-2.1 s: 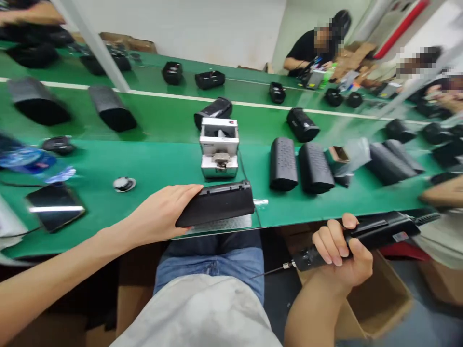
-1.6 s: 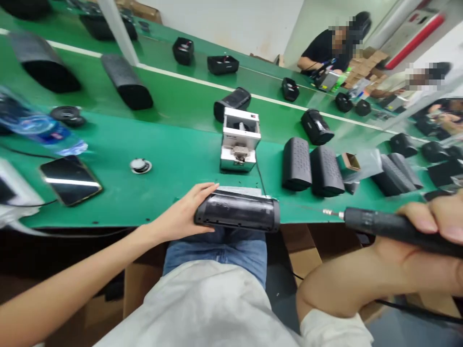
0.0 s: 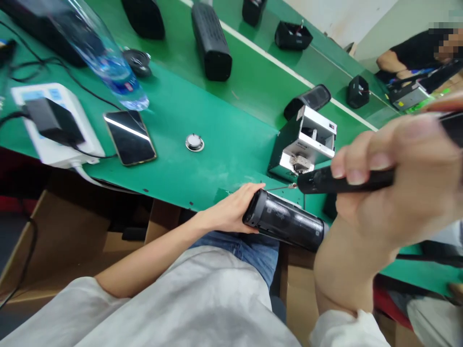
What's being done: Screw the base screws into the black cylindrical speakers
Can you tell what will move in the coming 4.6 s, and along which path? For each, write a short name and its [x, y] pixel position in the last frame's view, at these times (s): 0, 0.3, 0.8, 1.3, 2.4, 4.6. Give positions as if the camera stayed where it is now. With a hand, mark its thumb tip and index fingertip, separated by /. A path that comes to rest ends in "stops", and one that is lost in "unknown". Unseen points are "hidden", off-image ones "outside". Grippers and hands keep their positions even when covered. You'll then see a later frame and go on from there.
black electric screwdriver: [383, 164] [356, 159] [390, 150] outside [430, 186] outside
right hand: [369, 129]/[401, 122] [314, 142]/[342, 143] [314, 143]/[337, 144] outside [401, 162]/[438, 157] [439, 189]/outside

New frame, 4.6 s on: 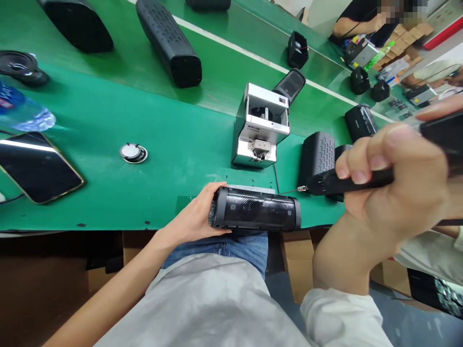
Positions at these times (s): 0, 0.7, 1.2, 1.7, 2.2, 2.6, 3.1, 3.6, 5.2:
black electric screwdriver: [391, 162] [364, 170] [438, 81] [428, 100] [403, 152] [390, 179] [400, 173] [444, 51] hidden
right hand: [363, 146]/[404, 129] [323, 163]/[350, 159] [408, 49]/[455, 47] [383, 69]/[404, 74] unknown

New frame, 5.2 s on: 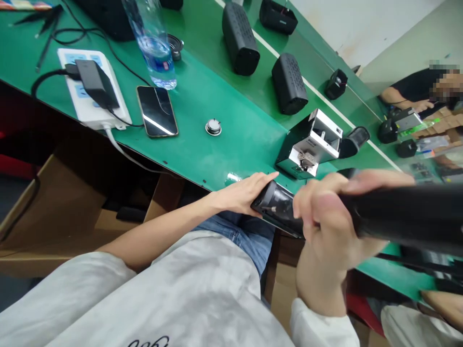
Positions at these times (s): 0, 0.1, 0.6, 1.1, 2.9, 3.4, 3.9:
black electric screwdriver: hidden [370, 234] [380, 213] [450, 136] hidden [396, 238] [452, 168]

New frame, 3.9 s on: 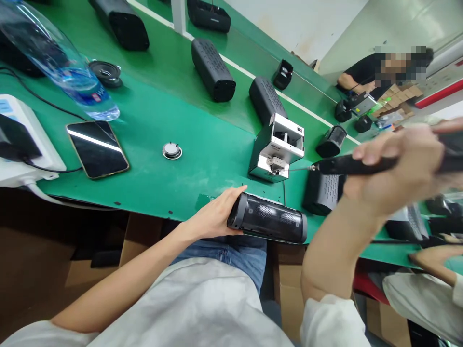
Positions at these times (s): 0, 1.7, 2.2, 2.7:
black electric screwdriver: [391, 161] hidden hidden [400, 173]

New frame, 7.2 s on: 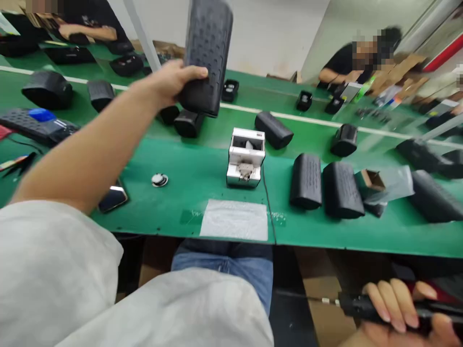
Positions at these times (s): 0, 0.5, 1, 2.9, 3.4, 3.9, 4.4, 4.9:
black electric screwdriver: hidden [434, 338] [328, 155] [188, 161] [216, 144] [241, 130] [264, 116] [266, 117]
black cylindrical speaker: [206, 56] [246, 212] [242, 231] [243, 229] [234, 219] [245, 223] stops
left hand: [164, 57]/[191, 87] [230, 222]/[249, 198] [219, 244]/[223, 198] [226, 253]/[226, 206] [228, 248]/[232, 208] [221, 241]/[221, 200] stops

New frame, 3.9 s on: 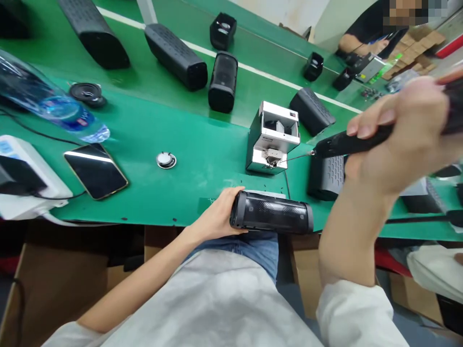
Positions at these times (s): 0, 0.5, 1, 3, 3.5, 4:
black electric screwdriver: [338, 116] [366, 98] [359, 99] hidden [324, 160] hidden

